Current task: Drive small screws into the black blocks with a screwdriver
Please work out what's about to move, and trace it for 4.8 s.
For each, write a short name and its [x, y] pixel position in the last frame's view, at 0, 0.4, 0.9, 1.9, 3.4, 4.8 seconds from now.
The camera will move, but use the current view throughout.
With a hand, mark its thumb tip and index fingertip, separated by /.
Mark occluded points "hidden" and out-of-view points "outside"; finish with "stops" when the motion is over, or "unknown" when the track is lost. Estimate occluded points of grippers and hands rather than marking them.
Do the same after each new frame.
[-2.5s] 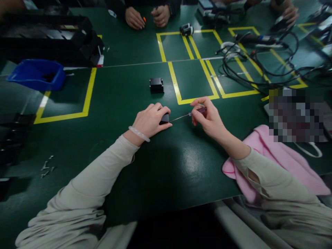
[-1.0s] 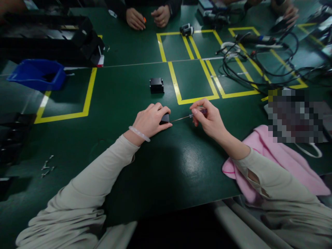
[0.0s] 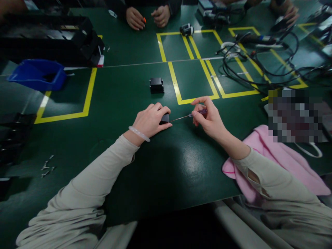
right hand: [190, 111]/[193, 106] [191, 111]/[194, 107] [190, 112]/[193, 108] [190, 110]/[194, 108] [192, 110]/[194, 109] [191, 109]/[194, 113]

